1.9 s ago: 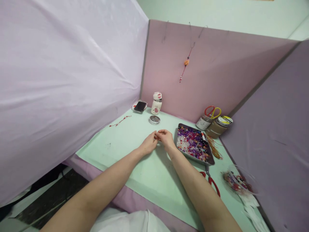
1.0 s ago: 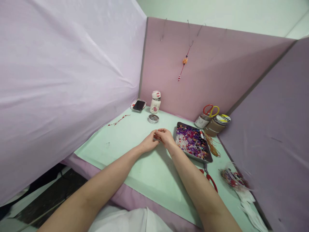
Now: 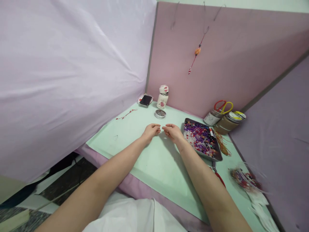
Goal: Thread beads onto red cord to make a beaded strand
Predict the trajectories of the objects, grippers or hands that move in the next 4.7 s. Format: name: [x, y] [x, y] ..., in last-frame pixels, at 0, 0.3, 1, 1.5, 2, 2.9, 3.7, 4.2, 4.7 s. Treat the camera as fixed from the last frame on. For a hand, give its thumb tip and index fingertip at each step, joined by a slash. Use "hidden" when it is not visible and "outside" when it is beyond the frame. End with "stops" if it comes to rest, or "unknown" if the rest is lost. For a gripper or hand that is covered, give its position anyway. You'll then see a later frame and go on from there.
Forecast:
red-handled scissors: [216, 173] [216, 173] [216, 173] [216, 173] [216, 173] [216, 173] [216, 173] [213, 171] [218, 197]
thin beading cord: [161, 129] [163, 129] [163, 127] [164, 128] [163, 127] [160, 127] [159, 125] stops
left hand: [161, 128]/[162, 126] [163, 126]/[163, 128] [162, 123]/[160, 123] [164, 124]/[162, 124] [161, 123]/[160, 122] [162, 125]/[160, 125] [157, 124]/[158, 124] stops
right hand: [162, 127]/[167, 125] [160, 128]/[166, 125] [163, 127]/[167, 124] [163, 127]/[167, 125] [161, 130]/[164, 127] [159, 123]/[159, 125] [160, 123]/[161, 125] [213, 174]/[217, 176] [222, 203]/[224, 202]

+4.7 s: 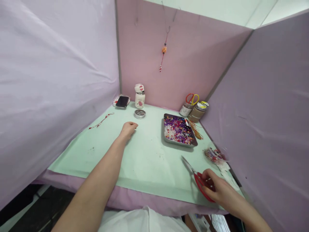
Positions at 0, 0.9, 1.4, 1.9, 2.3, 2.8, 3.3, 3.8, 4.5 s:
red-handled scissors: [198, 178] [143, 128] [144, 128] [149, 133] [170, 158] [173, 155] stops
thin beading cord: [137, 126] [132, 124] [133, 124] [133, 123] [139, 125] [146, 128] stops
left hand: [138, 125]/[137, 126] [133, 121]/[132, 123] [134, 123]/[133, 124] [134, 122]/[132, 124] [139, 122]/[138, 123] [145, 126]/[145, 126] [144, 126]/[145, 126] [141, 123]/[142, 124] [143, 123]/[145, 125]
right hand: [201, 182]/[203, 181] [139, 122]/[138, 129] [138, 127]/[141, 130] [143, 134]/[145, 132] [173, 161]/[170, 157] [163, 133]/[160, 130] [148, 120]/[149, 123] [149, 121]/[148, 125] [148, 125]/[148, 127]

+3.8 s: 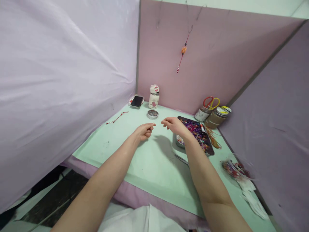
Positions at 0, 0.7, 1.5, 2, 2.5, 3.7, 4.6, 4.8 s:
thin beading cord: [157, 124] [158, 127] [160, 127] [163, 132] [163, 133] [157, 126] stops
left hand: [154, 124]/[154, 125] [156, 124]/[157, 126] [161, 128]/[160, 129] [164, 132]/[162, 133] [164, 133]/[163, 134] [158, 126]/[156, 127] [155, 124]/[155, 125] [155, 124]/[155, 125]
right hand: [162, 122]/[161, 126] [161, 126]/[161, 129] [163, 127]/[162, 129] [187, 127]/[186, 127] [184, 131]/[181, 130] [163, 122]/[162, 122] [158, 124]/[159, 122] [157, 124]/[159, 123]

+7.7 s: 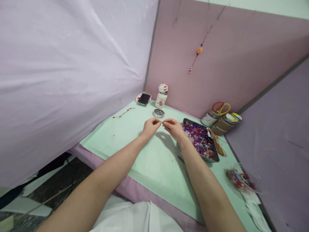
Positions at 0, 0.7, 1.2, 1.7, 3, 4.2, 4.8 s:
right hand: [164, 123]/[165, 122] [162, 124]/[163, 124] [165, 122]/[165, 123] [167, 123]/[167, 125] [189, 134]/[186, 132] [168, 120]/[167, 121] [167, 120]/[166, 121]

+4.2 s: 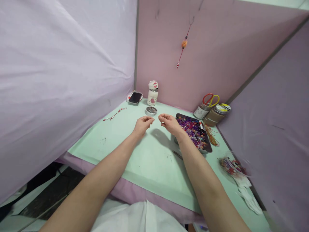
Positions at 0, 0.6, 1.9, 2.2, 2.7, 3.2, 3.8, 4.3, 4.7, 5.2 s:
left hand: [155, 119]/[154, 120] [154, 119]/[153, 121] [153, 118]/[154, 121] [151, 114]/[154, 120] [156, 122]/[155, 123] [156, 122]/[155, 124] [156, 122]/[155, 124] [156, 120]/[155, 122] stops
right hand: [159, 117]/[158, 118] [158, 118]/[158, 119] [156, 118]/[156, 119] [157, 118]/[156, 119] [166, 117]/[165, 118] [183, 128]/[181, 128] [181, 130]/[179, 130] [166, 116]/[165, 114] [159, 119]/[160, 117] [159, 119]/[160, 118]

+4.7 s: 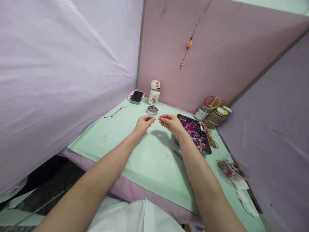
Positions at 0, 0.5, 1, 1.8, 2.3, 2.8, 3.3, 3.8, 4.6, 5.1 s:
right hand: [161, 118]/[161, 117] [161, 119]/[161, 117] [161, 118]/[161, 117] [158, 119]/[159, 119] [161, 117]/[161, 119] [161, 117]/[160, 119] [160, 119]/[160, 122] [160, 121]/[160, 124] [181, 123]/[180, 124] [179, 130]/[178, 130]

